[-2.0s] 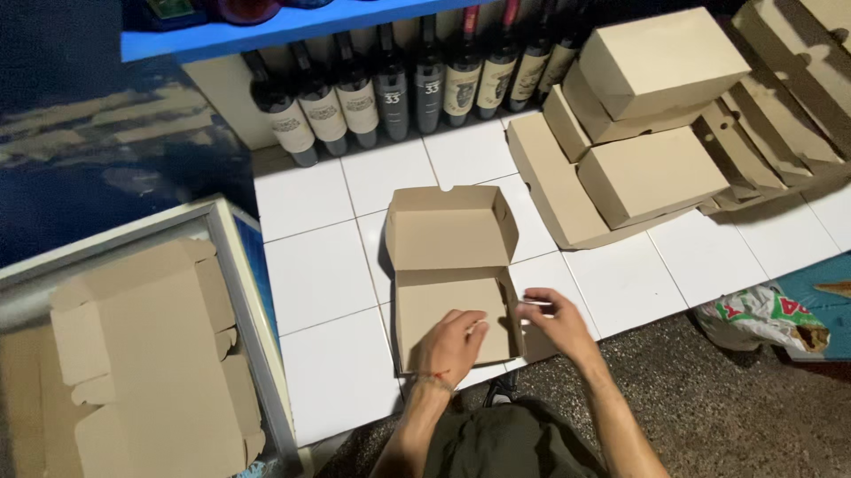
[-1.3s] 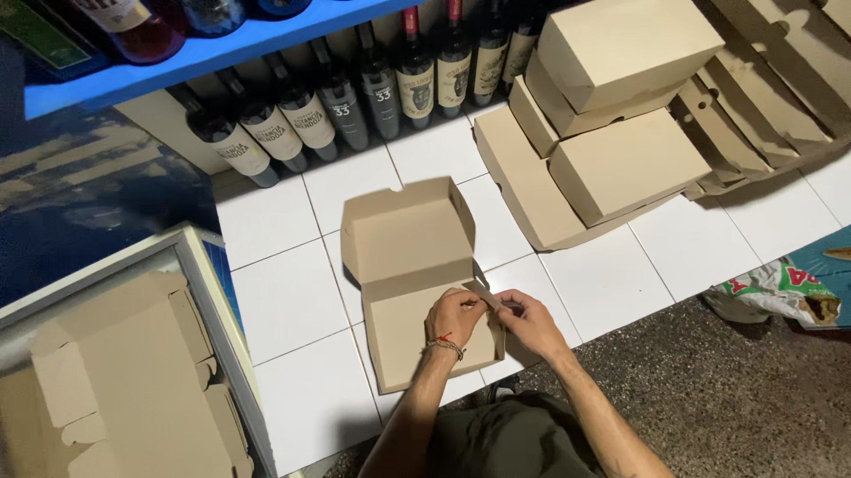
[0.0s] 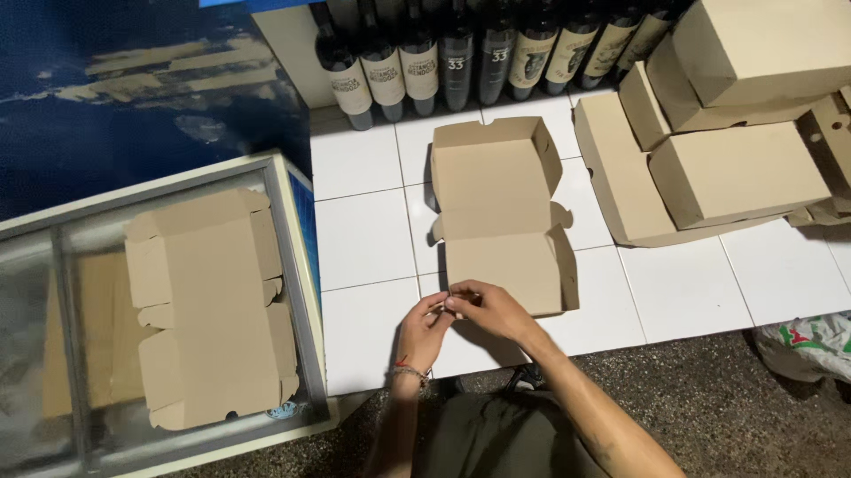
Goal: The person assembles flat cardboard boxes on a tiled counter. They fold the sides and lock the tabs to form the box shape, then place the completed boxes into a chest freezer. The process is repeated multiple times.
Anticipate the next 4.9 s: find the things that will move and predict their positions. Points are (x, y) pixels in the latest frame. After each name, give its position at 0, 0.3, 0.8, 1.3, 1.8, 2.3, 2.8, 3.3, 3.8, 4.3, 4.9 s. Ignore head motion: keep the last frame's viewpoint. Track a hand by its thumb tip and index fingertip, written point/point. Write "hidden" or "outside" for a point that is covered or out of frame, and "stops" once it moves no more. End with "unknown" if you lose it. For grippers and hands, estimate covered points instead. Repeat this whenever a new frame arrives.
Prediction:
brown cardboard clamshell box: (499, 223) (496, 223) (494, 222) (489, 226) (481, 229) (481, 225) (501, 220) (488, 250) (487, 261) (493, 256) (495, 257)
left hand: (452, 314)/(448, 294) (462, 319)/(455, 292) (460, 327)/(449, 292) (502, 312)/(503, 300) (571, 277)/(556, 276) (549, 271)/(548, 277) (507, 309)/(502, 304) (479, 293)/(478, 280) (388, 286)/(383, 274) (407, 308)/(402, 296) (408, 327)/(417, 320)
right hand: (447, 303)/(447, 291) (455, 301)/(453, 297) (467, 296)/(463, 289) (570, 289)/(580, 283) (565, 302)/(561, 288) (554, 321)/(558, 300) (575, 299)/(572, 306) (574, 314)/(579, 308) (586, 280)/(612, 257) (462, 320)/(461, 303) (435, 327)/(434, 317)

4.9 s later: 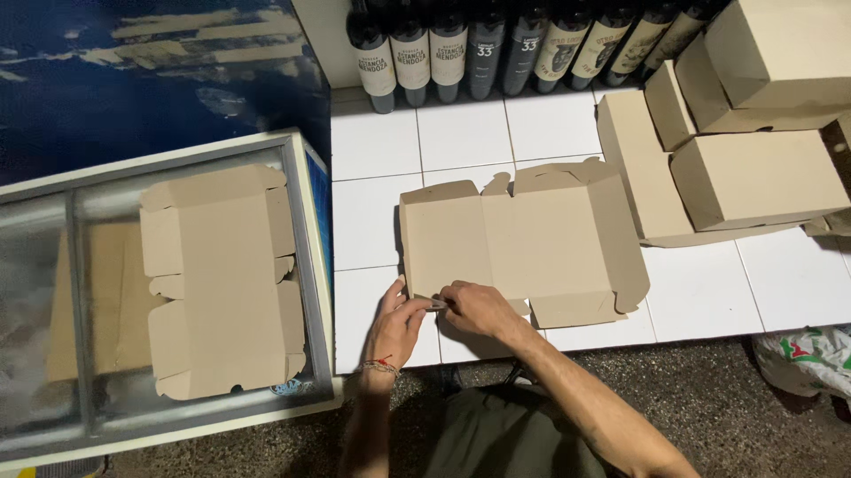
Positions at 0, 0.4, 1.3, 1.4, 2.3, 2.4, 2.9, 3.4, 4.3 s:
brown cardboard clamshell box: (512, 247) (509, 251) (510, 264) (508, 262) (504, 271) (504, 273) (500, 276) (506, 272) (440, 268)
left hand: (421, 312)/(430, 306) (419, 321)/(420, 320) (410, 238)/(417, 234) (410, 242)/(415, 237) (403, 263)/(406, 244) (396, 268)/(393, 242) (389, 303)/(374, 289) (402, 312)/(402, 317) (358, 355)/(346, 342)
right hand: (447, 314)/(446, 304) (450, 318)/(456, 317) (415, 245)/(428, 237) (411, 244)/(423, 239) (418, 252)/(420, 246) (420, 252)/(422, 245) (502, 304)/(500, 285) (585, 313)/(580, 337) (536, 266)/(552, 278)

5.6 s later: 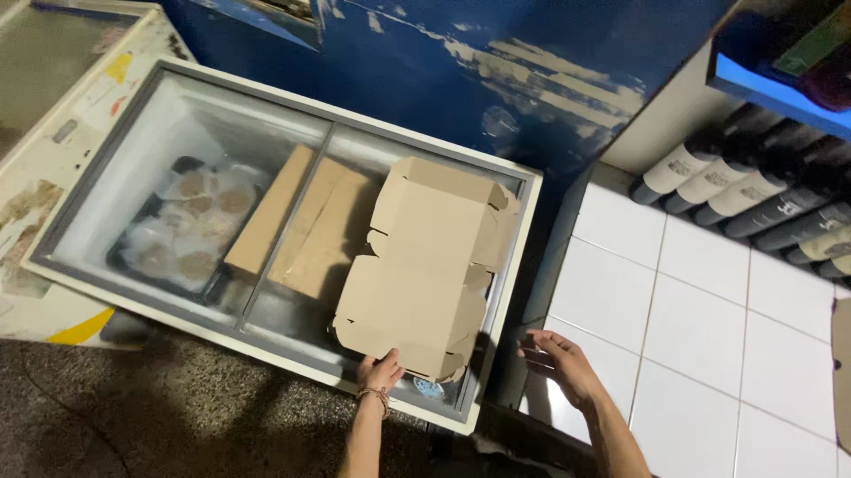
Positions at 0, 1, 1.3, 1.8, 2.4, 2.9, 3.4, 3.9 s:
brown cardboard clamshell box: (423, 266) (430, 258) (428, 252) (434, 242) (499, 275) stops
left hand: (397, 351)/(378, 353) (427, 287)/(406, 250) (426, 288)/(402, 252) (473, 274)/(454, 252) (498, 308)/(484, 278) (627, 412)/(621, 394) outside outside
right hand: (537, 336)/(527, 335) (559, 393)/(543, 396) (554, 395)/(537, 394) (548, 390)/(531, 387) (588, 405)/(562, 402) (696, 424)/(673, 412) outside outside

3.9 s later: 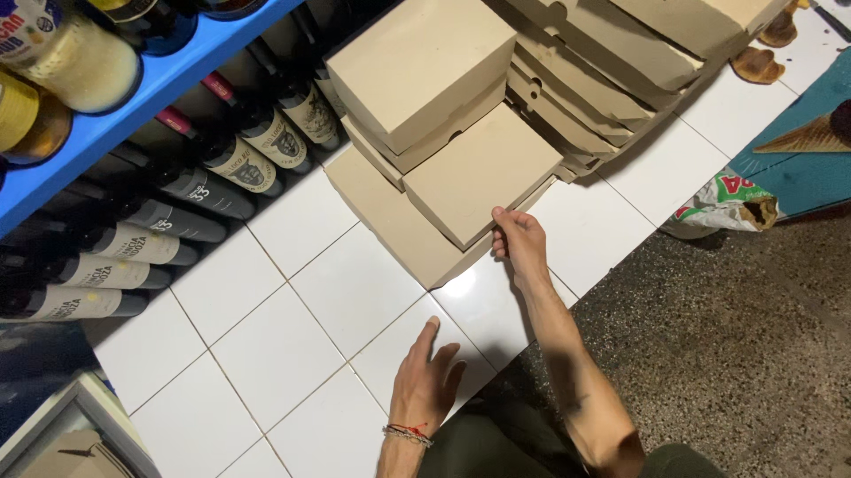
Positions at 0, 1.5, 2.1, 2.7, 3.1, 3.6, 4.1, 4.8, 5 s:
brown cardboard clamshell box: (481, 175) (299, 400) (300, 403) (300, 408) (302, 407) (286, 419) (272, 428) (266, 426) (260, 431)
left hand: (460, 365)/(453, 347) (358, 456)/(315, 434) (364, 456)/(316, 437) (355, 449)/(348, 432) (354, 451)/(350, 431) (357, 466)/(325, 453) outside/(273, 470) outside/(252, 471) outside
right hand: (495, 209)/(502, 218) (340, 400)/(347, 390) (333, 396)/(355, 387) (334, 402)/(354, 391) (336, 404)/(357, 392) (321, 416)/(337, 408) (301, 425)/(291, 409) (295, 434)/(286, 417) (307, 426)/(298, 409)

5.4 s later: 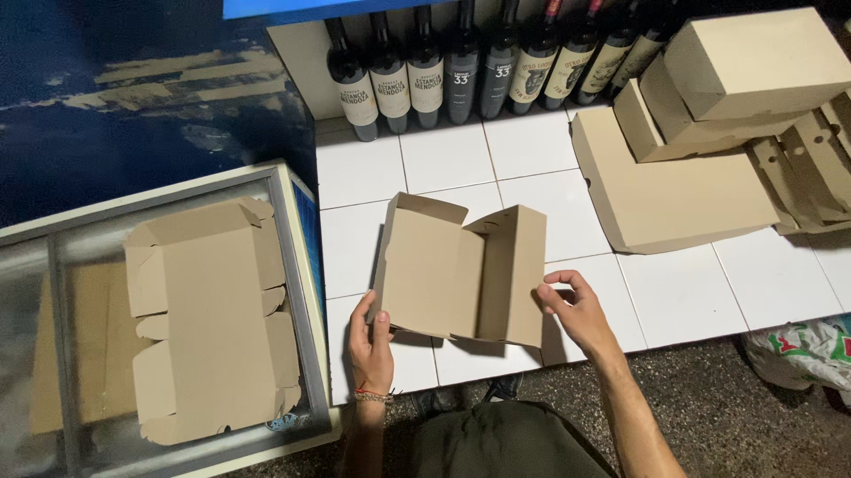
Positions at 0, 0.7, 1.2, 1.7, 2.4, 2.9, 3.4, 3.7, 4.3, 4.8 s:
brown cardboard clamshell box: (465, 274) (466, 270) (474, 265) (488, 264) (523, 258) (526, 256) (526, 258) (525, 262) (532, 261) (526, 267)
left hand: (381, 315)/(371, 295) (362, 313)/(361, 297) (380, 309)/(376, 298) (432, 333)/(424, 318) (471, 341)/(467, 328) (462, 333)/(458, 318) (469, 326)/(460, 328) (473, 330)/(460, 334) (459, 337)/(439, 336) (444, 231)/(441, 217)
right hand: (541, 288)/(545, 283) (544, 303)/(558, 268) (560, 288)/(560, 275) (506, 311)/(504, 296) (488, 330)/(481, 322) (488, 322)/(480, 311) (479, 326)/(480, 315) (476, 322)/(483, 328) (488, 314)/(491, 319) (498, 344)/(498, 343)

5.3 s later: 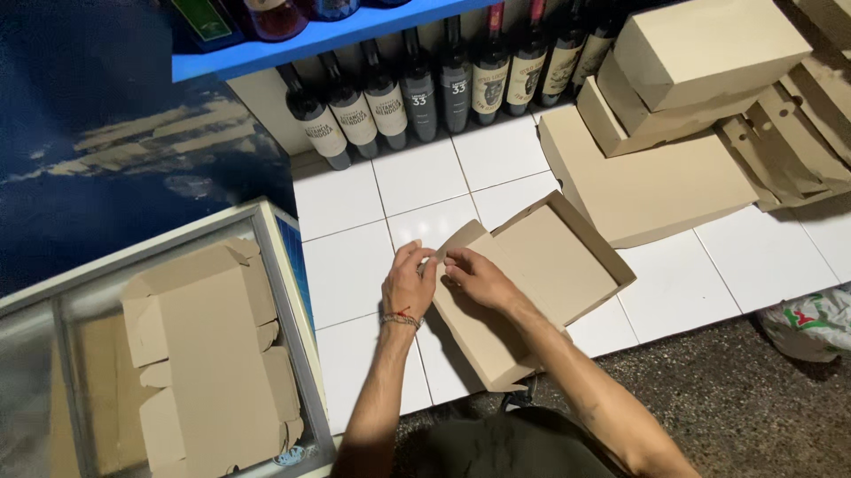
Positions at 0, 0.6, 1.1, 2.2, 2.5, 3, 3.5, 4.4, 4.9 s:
brown cardboard clamshell box: (525, 285) (514, 282) (508, 285) (491, 313) (495, 309) (484, 287) (484, 264) (460, 256) (454, 258)
left hand: (434, 260)/(435, 255) (427, 272)/(430, 268) (424, 280)/(428, 272) (407, 343)/(397, 331) (395, 326)/(390, 321) (459, 411)/(453, 364) (426, 353)/(427, 343) (439, 315)/(444, 320) (437, 316)/(444, 322)
right hand: (446, 269)/(447, 253) (435, 272)/(439, 277) (433, 269)/(432, 272) (442, 286)/(458, 258) (485, 292)/(490, 281) (421, 285)/(449, 280) (456, 325)/(448, 296) (458, 319)/(451, 315) (463, 322)/(461, 315)

